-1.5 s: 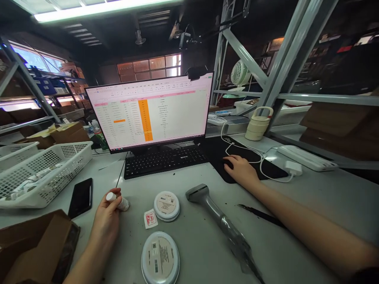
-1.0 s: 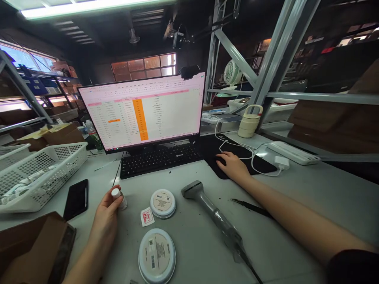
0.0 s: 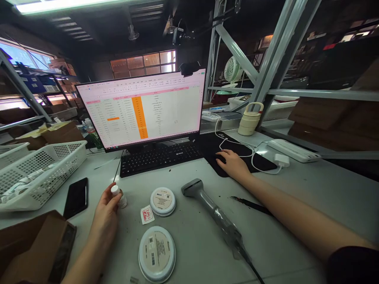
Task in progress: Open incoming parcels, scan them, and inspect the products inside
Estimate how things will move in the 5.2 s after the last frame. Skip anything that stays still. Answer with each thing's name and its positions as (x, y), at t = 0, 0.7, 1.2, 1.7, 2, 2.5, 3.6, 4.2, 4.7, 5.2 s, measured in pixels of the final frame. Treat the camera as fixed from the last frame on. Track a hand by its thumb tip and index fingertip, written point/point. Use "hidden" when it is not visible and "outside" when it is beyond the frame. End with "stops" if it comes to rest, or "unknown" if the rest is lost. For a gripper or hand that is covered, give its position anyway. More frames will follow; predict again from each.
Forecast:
small clear plastic packet: hidden hidden outside outside outside outside (103, 256) (113, 232) stops
round white cosmetic tin: (163, 200) (163, 200) (163, 200) (163, 200) (163, 200) (163, 200) (163, 200) (163, 200) (158, 197) outside
left hand: (122, 191)/(116, 184) (121, 191)/(114, 184) (116, 190)/(106, 182) (118, 193)/(109, 180) (111, 191)/(101, 179) outside/(135, 277) (97, 246)/(101, 232) (112, 250)/(116, 230) (83, 252)/(81, 231) outside/(144, 263)
right hand: (217, 159)/(216, 155) (217, 159)/(216, 154) (216, 160)/(214, 156) (215, 161)/(213, 156) (214, 161)/(213, 156) (214, 160)/(213, 155) (206, 158)/(199, 154) (186, 196)/(177, 176) (161, 216)/(149, 186) (192, 256)/(148, 259)

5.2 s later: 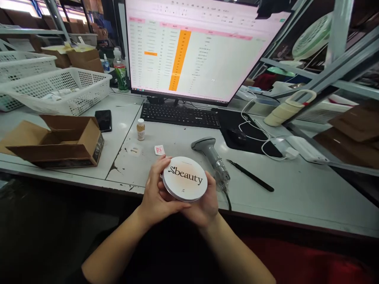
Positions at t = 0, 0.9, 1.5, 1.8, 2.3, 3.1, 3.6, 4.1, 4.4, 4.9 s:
round white cosmetic tin: (183, 183) (174, 191) (168, 194) (164, 204) (157, 196) (165, 199) (168, 200) (164, 201) (167, 204) (170, 213)
round white Sbeauty tin lid: (185, 177) (170, 190) (184, 198) (185, 211) (191, 170) stops
white Sbeauty cloth pouch: hidden hidden hidden hidden (157, 194) (172, 195) (200, 190) (169, 200) (171, 202) (175, 211)
left hand: (191, 206)/(169, 161) (159, 190)/(173, 170) (157, 184)/(167, 172) (163, 179)/(174, 181) (143, 177)/(165, 175) (154, 183)/(169, 174) (151, 182)/(170, 177) (157, 184)/(173, 180) (155, 181)/(176, 184) (162, 187)/(181, 191)
right hand: (202, 168)/(167, 164) (172, 210)/(179, 174) (172, 227)/(162, 177) (190, 225)/(163, 225) (186, 183)/(197, 167) (180, 198)/(179, 204) (210, 182)/(209, 186) (171, 208)/(167, 207) (183, 213)/(178, 207) (184, 231)/(168, 203)

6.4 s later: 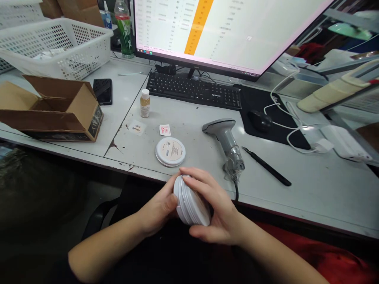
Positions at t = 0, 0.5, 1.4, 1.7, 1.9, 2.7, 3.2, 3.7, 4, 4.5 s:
round white cosmetic tin: (184, 200) (184, 206) (186, 194) (190, 198) (185, 190) (181, 188) (184, 193) (195, 139) (191, 139) (191, 139)
round white Sbeauty tin lid: (196, 203) (196, 212) (193, 193) (200, 196) (193, 189) (189, 188) (193, 192) (197, 134) (191, 135) (191, 135)
round white cosmetic tin: (171, 151) (171, 151) (171, 151) (171, 151) (171, 151) (171, 151) (171, 151) (171, 151) (171, 151) (174, 177)
left hand: (179, 197)/(192, 172) (182, 191)/(202, 188) (190, 220)/(183, 172) (187, 213)/(192, 183) (186, 207)/(185, 172) (184, 206)/(178, 162) (189, 217)/(183, 167) (158, 173)/(147, 147) (157, 172)/(148, 148) (156, 183)/(147, 150)
right hand: (189, 240)/(181, 180) (191, 248)/(180, 188) (194, 221)/(186, 159) (198, 215)/(183, 166) (191, 216)/(183, 160) (188, 213)/(183, 160) (192, 220)/(181, 165) (195, 146)/(193, 121) (178, 152)/(179, 126) (174, 191)/(161, 151)

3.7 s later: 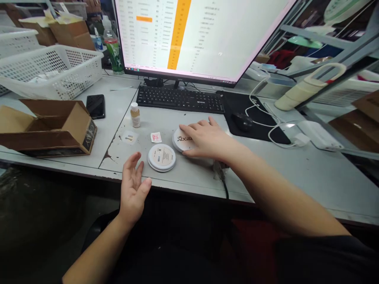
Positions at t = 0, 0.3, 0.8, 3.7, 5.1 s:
round white cosmetic tin: (162, 157) (162, 157) (161, 179) (149, 199) (153, 182)
round white Sbeauty tin lid: hidden hidden (157, 183) (157, 199) (195, 165)
left hand: (149, 177)/(137, 154) (148, 177)/(138, 155) (147, 187)/(138, 157) unknown
right hand: (184, 150)/(181, 127) (169, 156)/(167, 132) (161, 191)/(150, 156) (164, 215)/(135, 182) (210, 174)/(185, 139)

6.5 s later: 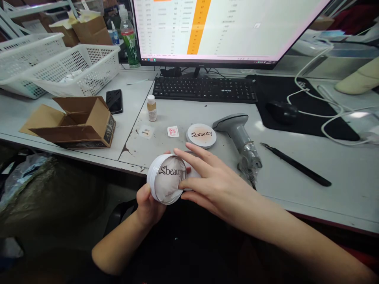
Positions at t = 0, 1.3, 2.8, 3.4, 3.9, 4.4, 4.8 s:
round white cosmetic tin: (165, 180) (173, 178) (171, 179) (173, 177) (172, 178) (175, 181) (175, 180)
round white Sbeauty tin lid: hidden (207, 190) (204, 187) (204, 178) (201, 167) (199, 164) (200, 171)
white Sbeauty cloth pouch: (170, 179) (194, 164) (193, 161) (213, 143) (177, 179) stops
left hand: (150, 178)/(175, 156) (159, 165)/(185, 157) (154, 167)/(173, 154) (152, 169)/(175, 159) (155, 172)/(180, 166) (165, 171)/(186, 170) (164, 172)/(185, 165)
right hand: (186, 190)/(182, 188) (198, 151)/(192, 136) (209, 155)/(215, 157) (231, 152)/(234, 148) (197, 198)/(185, 204) (184, 191)/(186, 200) (177, 188)/(166, 181)

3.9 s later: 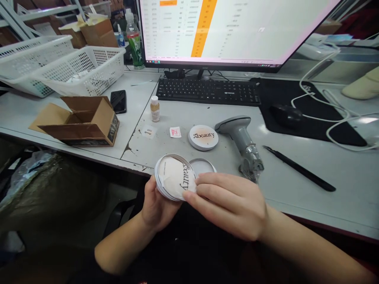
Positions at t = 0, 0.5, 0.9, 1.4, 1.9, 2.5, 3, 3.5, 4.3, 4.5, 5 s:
round white cosmetic tin: (173, 177) (176, 180) (176, 179) (167, 189) (182, 187) (187, 187) (181, 179) (181, 182) (182, 183) (183, 183) (191, 183)
round white Sbeauty tin lid: (203, 167) (200, 165) (201, 171) (203, 180) (196, 191) (200, 191) (193, 179) (194, 183) (195, 185) (195, 184) (201, 183)
white Sbeauty cloth pouch: (178, 178) (179, 180) (179, 181) (168, 188) hidden hidden hidden hidden hidden hidden hidden
left hand: (156, 171)/(182, 166) (166, 171)/(188, 170) (165, 171)/(186, 165) (143, 178)/(165, 159) (175, 184)/(199, 175) (195, 201)/(195, 166) (183, 194)/(188, 156) (191, 213)/(181, 156) (172, 175)/(186, 160) (175, 181)/(187, 158) (199, 204)/(185, 163)
right hand: (197, 197)/(186, 202) (185, 190)/(186, 199) (178, 187)/(167, 180) (188, 218)/(202, 150) (175, 224)/(177, 163) (191, 221)/(180, 165) (199, 221)/(200, 152) (190, 210)/(193, 152) (190, 208)/(192, 159) (189, 210)/(193, 155) (200, 211)/(196, 159)

